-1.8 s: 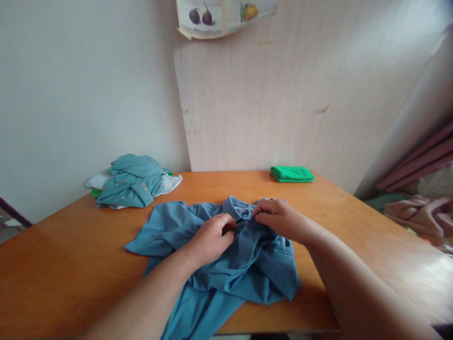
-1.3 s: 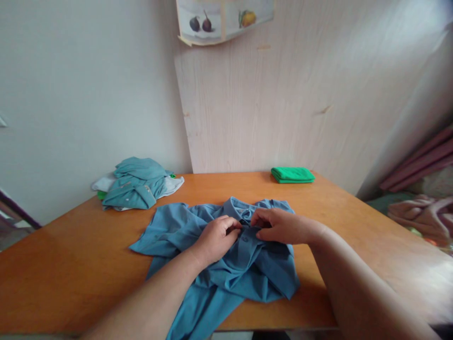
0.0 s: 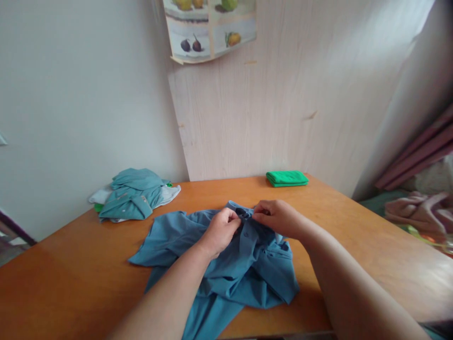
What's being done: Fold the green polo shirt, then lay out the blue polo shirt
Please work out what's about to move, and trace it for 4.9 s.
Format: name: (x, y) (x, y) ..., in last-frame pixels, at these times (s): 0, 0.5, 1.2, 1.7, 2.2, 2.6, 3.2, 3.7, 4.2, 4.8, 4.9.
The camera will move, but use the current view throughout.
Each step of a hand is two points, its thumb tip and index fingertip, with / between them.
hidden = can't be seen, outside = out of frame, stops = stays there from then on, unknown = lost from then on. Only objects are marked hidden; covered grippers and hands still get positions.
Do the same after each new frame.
left hand: (242, 221)/(239, 223) (243, 220)/(242, 215) (245, 219)/(242, 222) (242, 223)/(239, 225) (242, 225)/(237, 225) (241, 222)/(233, 217) (239, 230)/(235, 217) (240, 239)/(243, 226) (240, 217)/(238, 219) stops
right hand: (256, 218)/(257, 219) (254, 220)/(249, 221) (248, 222)/(247, 223) (245, 222)/(247, 226) (244, 226)/(246, 229) (242, 227)/(243, 228) (241, 229)/(242, 228) (243, 218)/(251, 220) (245, 212)/(250, 222) (243, 215)/(244, 226) (246, 225)/(244, 223)

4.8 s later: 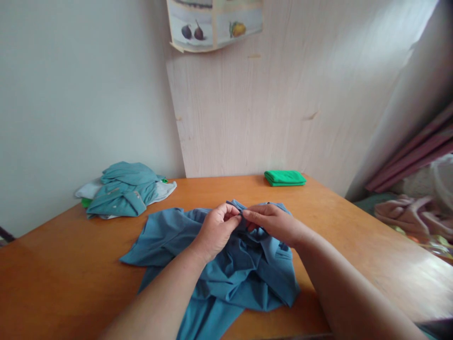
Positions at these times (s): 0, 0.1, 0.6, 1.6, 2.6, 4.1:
left hand: (243, 216)/(240, 216) (242, 215)/(239, 216) (241, 216)/(240, 217) (244, 221)/(243, 219) (243, 218)/(242, 221) (240, 221)/(241, 205)
right hand: (245, 214)/(245, 226) (248, 224)/(245, 222) (268, 224)/(266, 228) (248, 217)/(245, 218) (245, 220)/(247, 219) (245, 221)/(244, 223)

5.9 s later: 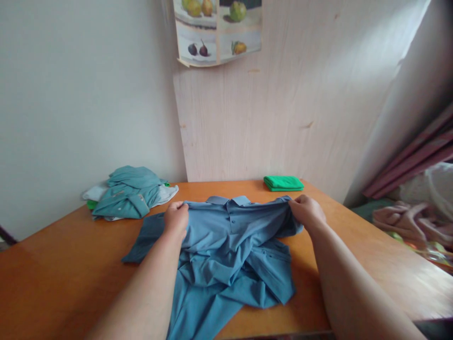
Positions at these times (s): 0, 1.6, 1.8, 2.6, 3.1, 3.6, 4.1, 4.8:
blue polo shirt: (228, 257) (225, 255) (224, 254) (223, 242) (228, 237) (217, 239) (213, 248) (218, 310)
left hand: (188, 205)/(188, 203) (199, 210)/(196, 208) (204, 216)/(199, 211) (228, 212)/(222, 202) (224, 200)/(221, 191) (182, 231)/(180, 236) (164, 271)/(163, 278) outside
right hand: (291, 203)/(293, 208) (267, 210)/(265, 209) (270, 217)/(272, 217) (272, 199)/(274, 200) (273, 202)/(273, 201) (262, 219)/(266, 225) (266, 243)/(277, 253) (390, 266)/(351, 268)

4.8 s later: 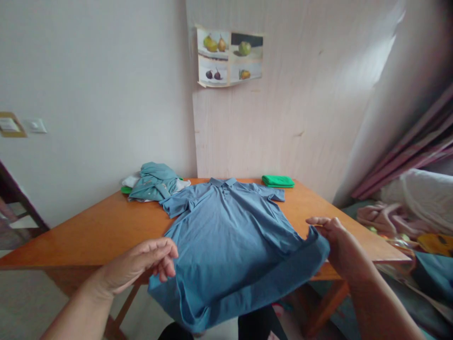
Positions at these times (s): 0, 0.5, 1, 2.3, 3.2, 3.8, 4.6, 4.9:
left hand: (171, 249)/(175, 258) (200, 242)/(199, 232) (171, 208)/(174, 210) (198, 214)/(194, 211) (210, 208)/(208, 206) stops
right hand: (328, 219)/(310, 225) (275, 222)/(273, 220) (261, 222)/(263, 215) (252, 217)/(254, 214) unknown

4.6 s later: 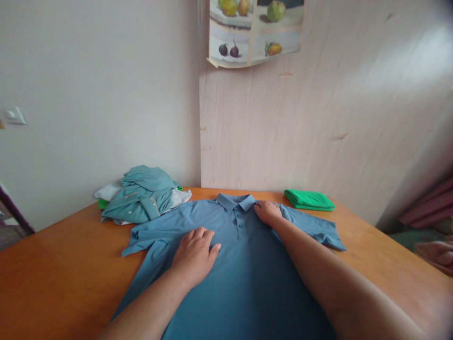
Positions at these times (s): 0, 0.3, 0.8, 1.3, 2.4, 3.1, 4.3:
right hand: (253, 208)/(254, 207) (253, 203)/(254, 201) (233, 200)/(231, 198) unknown

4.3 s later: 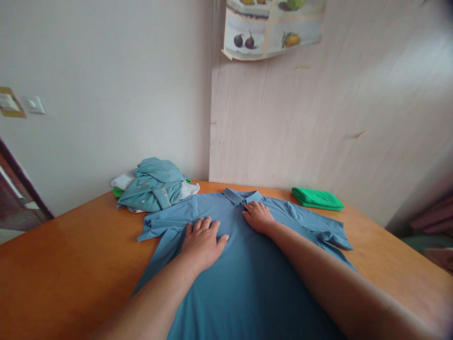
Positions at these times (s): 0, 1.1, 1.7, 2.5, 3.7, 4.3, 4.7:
left hand: (226, 236)/(219, 223) (227, 237)/(220, 224) (226, 235)/(219, 223) (225, 234)/(218, 222) (208, 291)/(198, 262) (206, 303)/(196, 261) (206, 304)/(196, 263)
right hand: (243, 212)/(243, 207) (240, 207)/(242, 203) (248, 222)/(249, 216) (274, 243)/(276, 229) (270, 265)/(271, 243) (338, 281)/(337, 267) (325, 303)/(320, 273)

